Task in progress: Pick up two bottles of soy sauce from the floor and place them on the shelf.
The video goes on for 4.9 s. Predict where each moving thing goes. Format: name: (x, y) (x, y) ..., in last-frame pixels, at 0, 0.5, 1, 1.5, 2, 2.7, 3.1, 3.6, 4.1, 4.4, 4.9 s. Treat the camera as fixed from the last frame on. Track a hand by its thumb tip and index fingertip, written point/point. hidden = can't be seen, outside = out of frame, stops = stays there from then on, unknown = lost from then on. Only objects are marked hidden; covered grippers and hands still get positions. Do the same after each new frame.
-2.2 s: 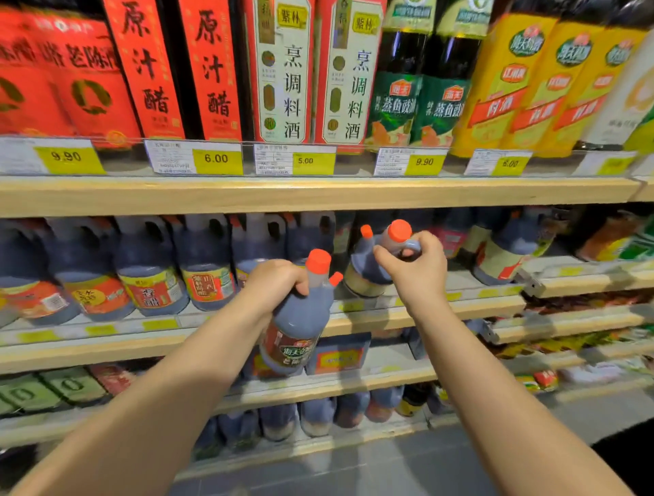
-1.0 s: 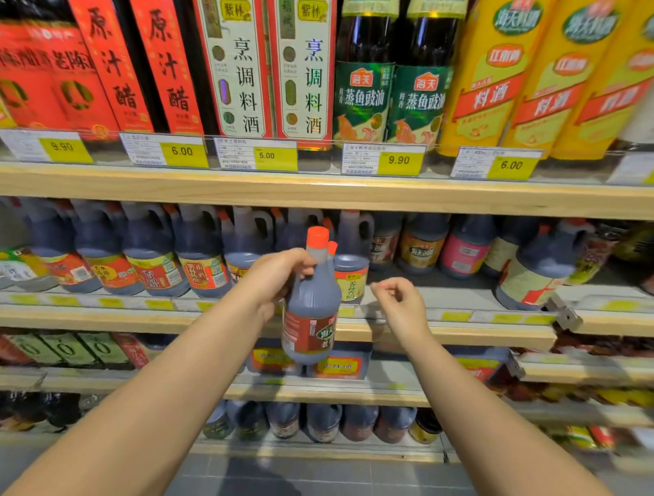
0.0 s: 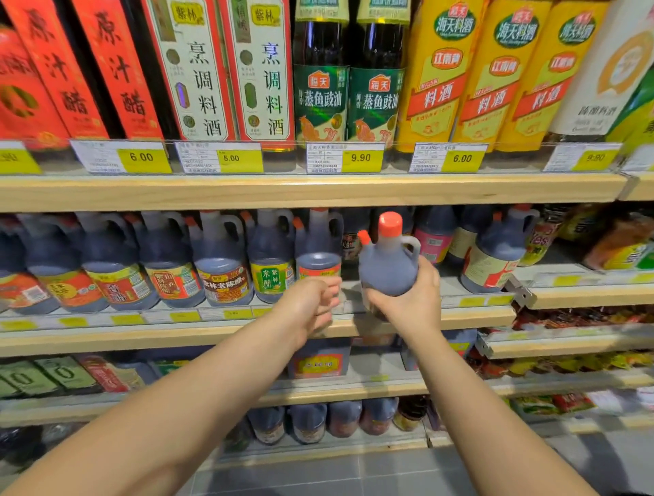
soy sauce jug with yellow-green and orange label: (319, 253) (319, 253) (328, 248) (324, 259) (322, 268) (322, 268) (322, 268) hidden hidden hidden hidden
soy sauce jug with dark red label: (387, 268) (370, 256) (369, 259) (365, 259) (364, 259) (364, 259) hidden hidden hidden hidden hidden
left hand: (329, 297)/(346, 281) (312, 276)/(309, 249) (327, 272)/(317, 243) (324, 280)/(336, 228) (305, 307)/(323, 256) (229, 373)/(224, 357) outside unknown
right hand: (368, 288)/(404, 255) (356, 276)/(383, 258) (357, 273)/(380, 255) (364, 279)/(383, 235) (364, 275)/(382, 248) (251, 349)/(248, 329) (3, 460)/(8, 419) outside outside outside outside

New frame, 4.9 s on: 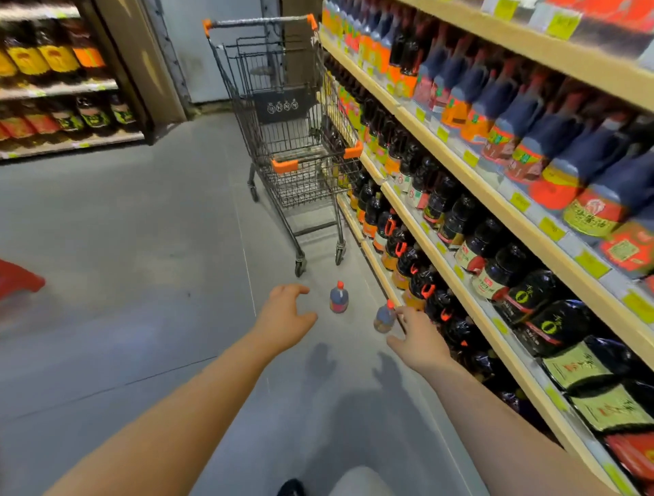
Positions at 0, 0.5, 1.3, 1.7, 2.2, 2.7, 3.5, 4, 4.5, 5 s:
soy sauce jug with pink label: (339, 299) (339, 299) (339, 299) (339, 294) (361, 276) (399, 202) (534, 281) outside hidden hidden
soy sauce jug with brown and gold label: (385, 317) (385, 317) (385, 317) (385, 315) (383, 299) (425, 249) (546, 380) hidden hidden hidden
left hand: (311, 312)/(307, 289) (350, 235)/(346, 226) (346, 287)/(339, 291) (344, 293)/(342, 296) (369, 258)/(362, 267) (423, 179)/(401, 183) (636, 272)/(577, 252) outside unknown
right hand: (388, 335)/(394, 311) (405, 262)/(413, 245) (385, 304)/(388, 306) (383, 313)/(386, 319) (381, 293)/(386, 297) (431, 232)/(436, 241) (623, 383)/(609, 414) unknown

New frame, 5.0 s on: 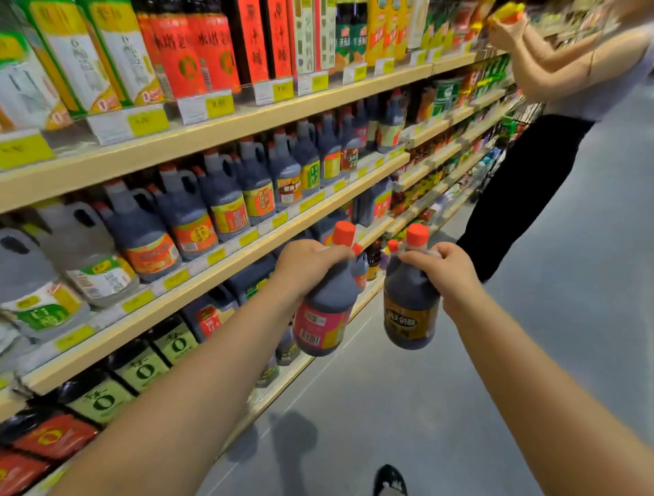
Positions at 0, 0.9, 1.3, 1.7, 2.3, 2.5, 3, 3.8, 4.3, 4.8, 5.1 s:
soy sauce jug with pink label: (328, 297) (390, 173) (387, 156) (391, 140) (389, 140) (392, 138) (397, 131) (416, 117) (395, 119) (391, 122) (388, 124)
soy sauce jug with brown and gold label: (412, 294) (429, 163) (416, 127) (402, 109) (381, 126) (377, 128) (391, 112) stops
left hand: (353, 247)/(328, 267) (392, 151)/(383, 162) (383, 140)/(379, 146) (381, 129)/(379, 136) (372, 133)/(373, 136) (375, 132)/(377, 135) (374, 118)/(382, 125) (412, 109)/(419, 112) (378, 138)/(368, 122) (385, 149)/(376, 128) (386, 150)/(376, 129)
right hand: (399, 253)/(427, 259) (413, 156)/(434, 156) (406, 121)/(422, 123) (387, 107)/(399, 108) (359, 121)/(368, 117) (358, 121)/(362, 115) (387, 136)/(388, 135) (399, 145)/(399, 130) (386, 138)/(388, 119) (383, 140)/(386, 124) (381, 137)/(386, 123)

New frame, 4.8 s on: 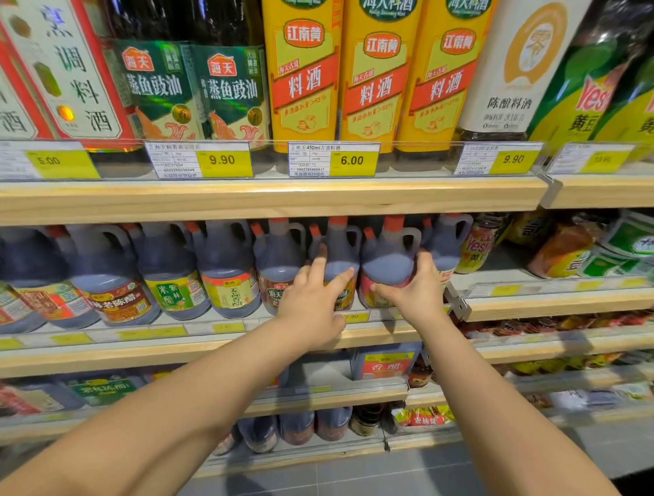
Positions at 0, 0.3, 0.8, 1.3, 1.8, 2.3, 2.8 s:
left hand: (341, 312)/(352, 262) (343, 315)/(351, 263) (335, 299)/(349, 244) (333, 298)/(352, 245) (326, 296)/(353, 252) (327, 319)/(345, 259) (332, 313)/(342, 280)
right hand: (370, 285)/(407, 255) (373, 277)/(413, 252) (370, 292)/(388, 246) (394, 297)/(404, 260) (380, 291)/(387, 236) (380, 294)/(386, 237) (375, 288)/(379, 256)

